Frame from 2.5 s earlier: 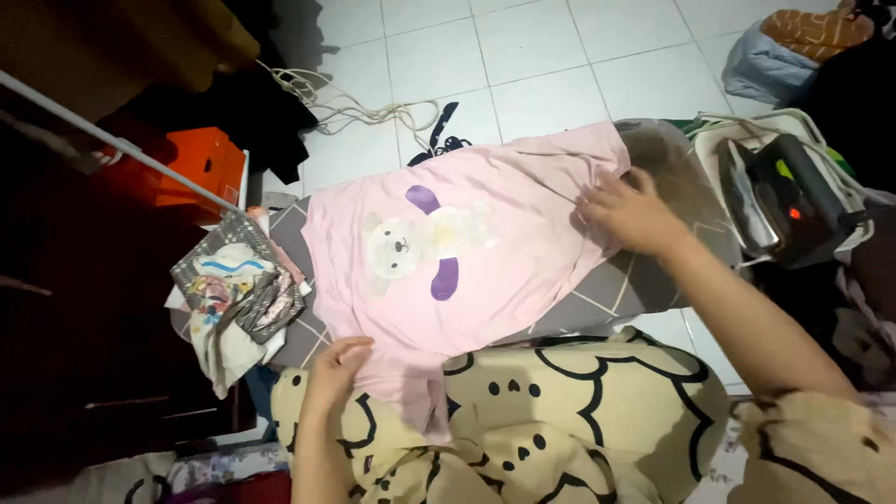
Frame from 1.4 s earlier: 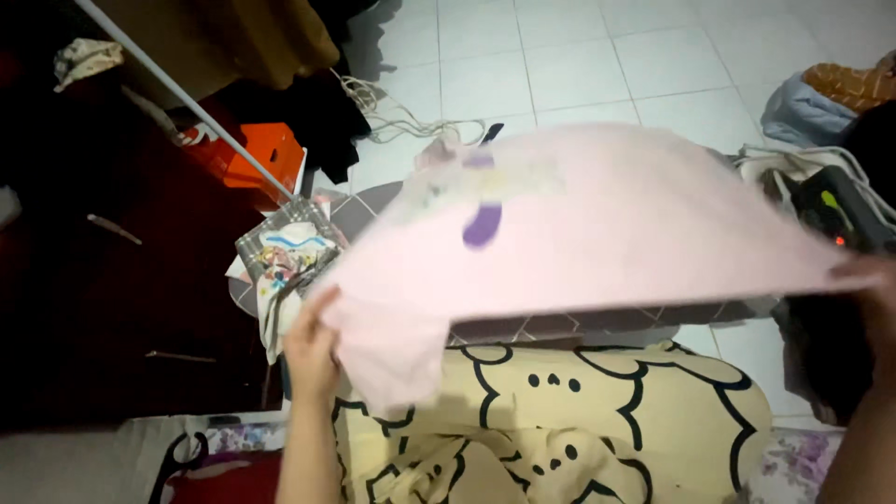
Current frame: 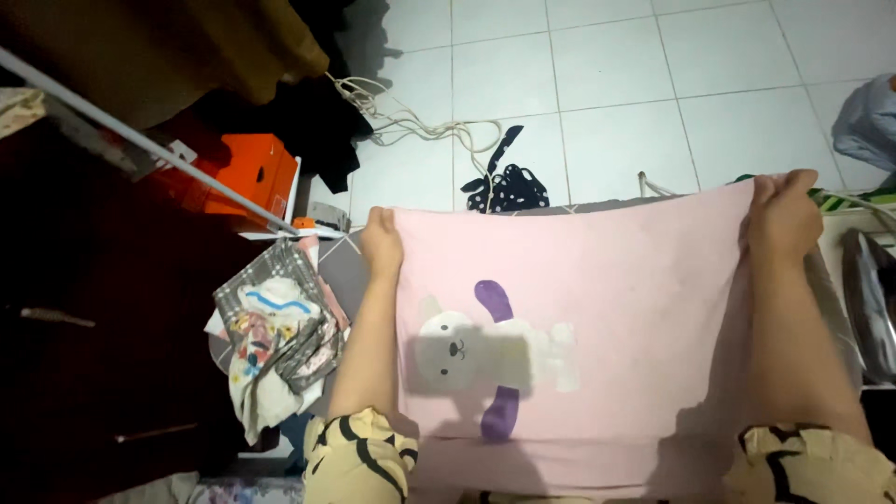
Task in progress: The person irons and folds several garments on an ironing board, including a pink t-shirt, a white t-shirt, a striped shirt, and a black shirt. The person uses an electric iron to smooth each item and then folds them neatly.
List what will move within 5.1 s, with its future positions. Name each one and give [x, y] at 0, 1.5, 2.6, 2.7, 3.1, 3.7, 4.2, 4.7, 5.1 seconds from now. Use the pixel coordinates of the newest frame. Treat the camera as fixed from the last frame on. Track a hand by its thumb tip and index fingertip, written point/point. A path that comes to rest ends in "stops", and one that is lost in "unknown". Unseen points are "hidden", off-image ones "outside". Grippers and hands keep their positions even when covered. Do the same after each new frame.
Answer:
dark electric iron: [875, 305] [749, 223] [444, 266] [452, 264] [638, 271] [794, 256] [739, 336] [695, 378] [555, 384]
left hand: [390, 212]/[388, 217] [386, 222]/[395, 215] [382, 310]/[385, 297] [396, 320]/[398, 309] [389, 314]/[382, 293] [397, 309]/[374, 286] [397, 307]/[371, 284] [392, 334]/[382, 315] [366, 382]/[349, 378]
right hand: [757, 186]/[785, 187] [675, 210]/[724, 192] [400, 270]/[415, 244] [410, 270]/[425, 244] [572, 248]/[606, 233] [714, 217]/[762, 212] [676, 298]/[706, 290] [630, 344]/[669, 325] [513, 372]/[544, 346]

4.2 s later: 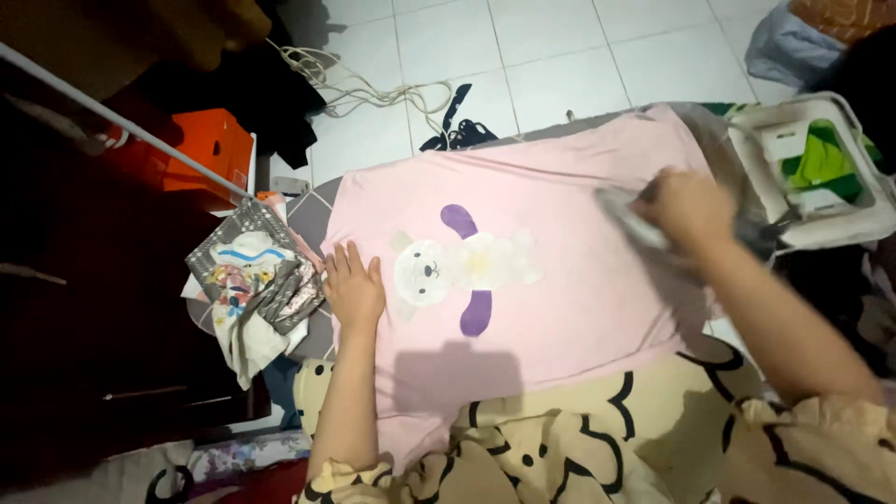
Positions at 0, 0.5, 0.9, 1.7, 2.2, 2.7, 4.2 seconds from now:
pink t-shirt with bear print: [521, 262] [521, 262] [521, 262] [521, 262] [521, 262] [537, 261] [546, 272]
dark electric iron: [686, 228] [652, 271] [528, 291] [479, 303] [661, 186] [809, 172] [806, 150]
left hand: [376, 261]/[349, 242] [374, 285]/[363, 269] [356, 335]/[339, 334] [345, 348]/[333, 342] [335, 350]/[322, 342] [341, 223]/[325, 220] [332, 279]/[341, 276]
right hand: [631, 209]/[657, 199] [595, 257]/[628, 236] [491, 294]/[516, 268] [433, 324]/[446, 301] [613, 178]/[635, 168] [777, 135]/[833, 132] [773, 196]/[765, 200]

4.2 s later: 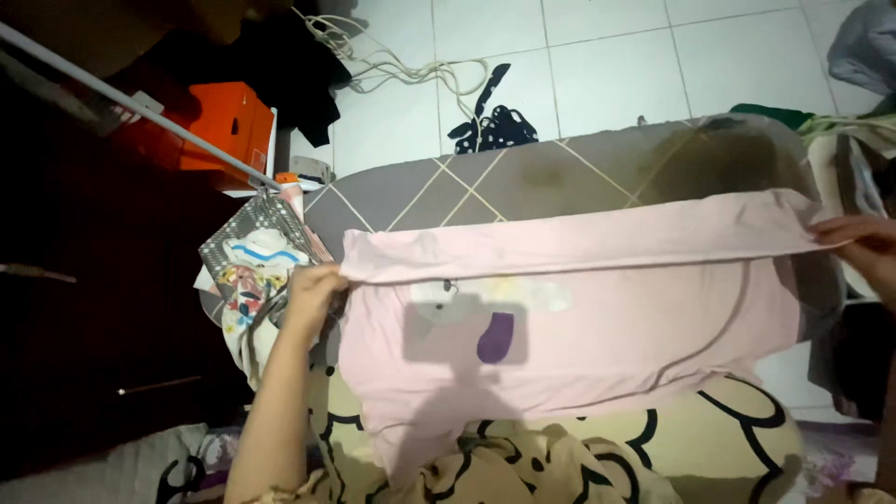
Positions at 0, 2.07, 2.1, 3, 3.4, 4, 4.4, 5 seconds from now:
pink t-shirt with bear print: [560, 301] [543, 295] [543, 295] [543, 295] [543, 295] [543, 295] [550, 271] [532, 267]
dark electric iron: [868, 196] [795, 197] [794, 197] [742, 223] [428, 240] [526, 328] [486, 344] [872, 229]
left hand: [343, 278]/[352, 276] [383, 240]/[384, 223] [383, 235]/[381, 216] [398, 224]/[394, 206] [398, 390]/[377, 361] [408, 460]/[414, 447] [382, 441]/[385, 427] [349, 373]/[362, 350]

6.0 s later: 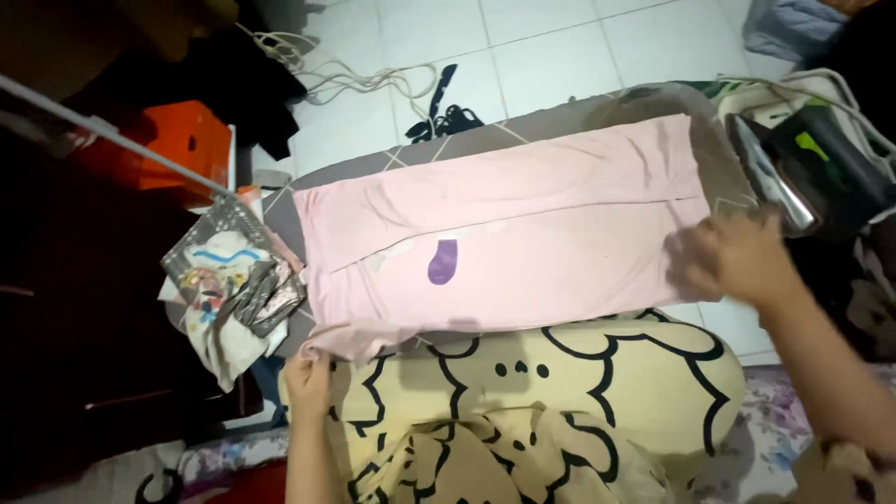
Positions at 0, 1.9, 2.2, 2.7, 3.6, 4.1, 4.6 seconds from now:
pink t-shirt with bear print: [504, 235] [517, 211] [517, 211] [517, 211] [517, 211] [507, 222] [514, 233]
dark electric iron: [808, 168] [770, 164] [519, 219] [677, 193] [422, 216] [505, 188] [567, 200]
left hand: [325, 344]/[333, 346] [346, 298]/[349, 269] [330, 292]/[326, 269] [335, 302]/[332, 282] [356, 318]/[354, 300] [359, 227]/[355, 224] [367, 227]/[375, 217]
right hand: [677, 277]/[680, 239] [710, 158]/[749, 120] [484, 233]/[505, 197] [620, 195]/[659, 163] [382, 215]/[403, 194] [466, 179]/[493, 157] [522, 189]/[557, 172]

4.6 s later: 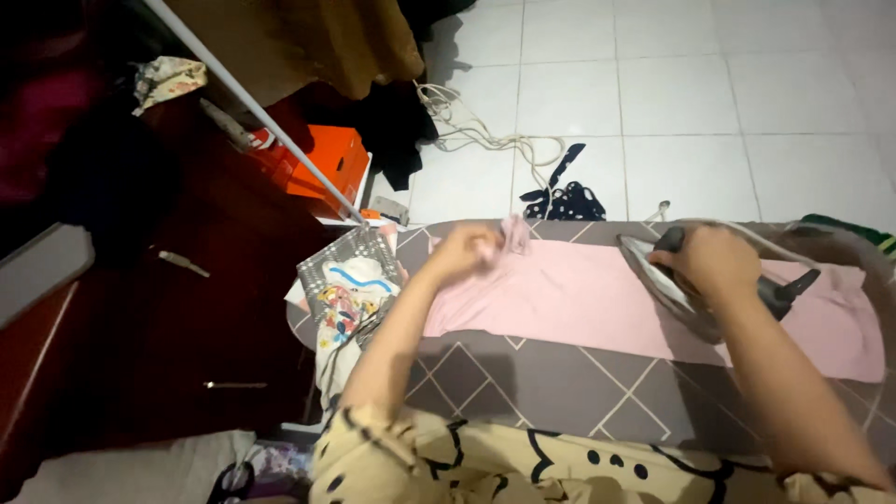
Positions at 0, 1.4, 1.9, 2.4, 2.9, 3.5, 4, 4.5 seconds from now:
pink t-shirt with bear print: [630, 301] [669, 286] [669, 286] [669, 286] [672, 278] [642, 277] [589, 278] [579, 276]
dark electric iron: [700, 283] [735, 333] [581, 280] outside outside outside outside hidden
left hand: [479, 259]/[489, 252] [460, 248]/[456, 237] [464, 241]/[461, 233] [690, 327]/[699, 316] [822, 334]/[839, 311] [701, 239]/[702, 211] [589, 293]/[585, 258] [570, 314]/[566, 292]
right hand: [646, 259]/[687, 251] [674, 313]/[721, 297] [531, 280]/[552, 257] [877, 242]/outside outside [665, 245]/[687, 215] [751, 254]/[788, 224] unknown

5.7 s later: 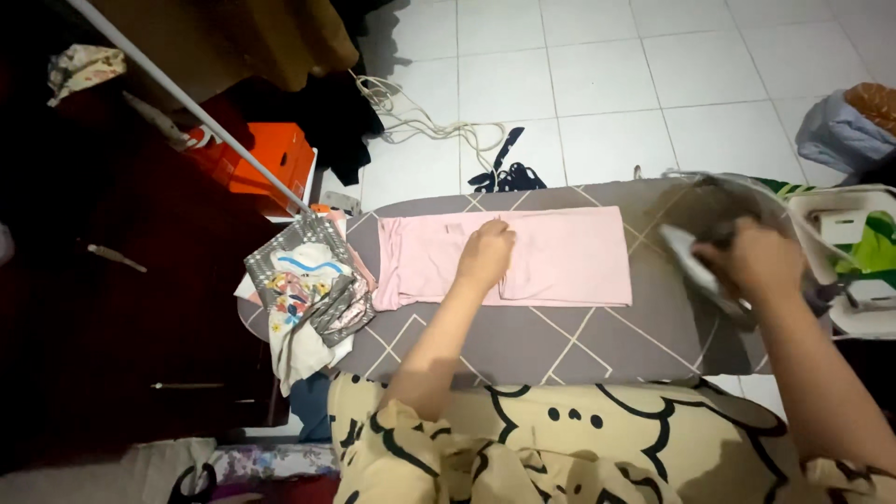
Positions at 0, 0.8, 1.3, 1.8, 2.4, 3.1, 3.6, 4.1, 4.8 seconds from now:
pink t-shirt with bear print: [507, 259] [469, 267] [459, 264] [443, 281] [443, 281] [443, 281] [445, 279] [522, 213] [523, 306]
dark electric iron: [728, 266] [742, 271] [742, 271] [625, 266] [490, 261] [461, 301] [651, 301] [726, 296] [558, 273]
left hand: [512, 247]/[511, 246] [476, 233]/[486, 219] [417, 269]/[414, 241] [410, 325]/[407, 310] [413, 337]/[414, 326] [409, 241]/[411, 238] [422, 240]/[414, 225] [529, 255]/[532, 243] [510, 362]/[495, 318]
right hand: [686, 253]/[727, 237] [529, 244]/[536, 230] [484, 297]/[493, 254] unknown

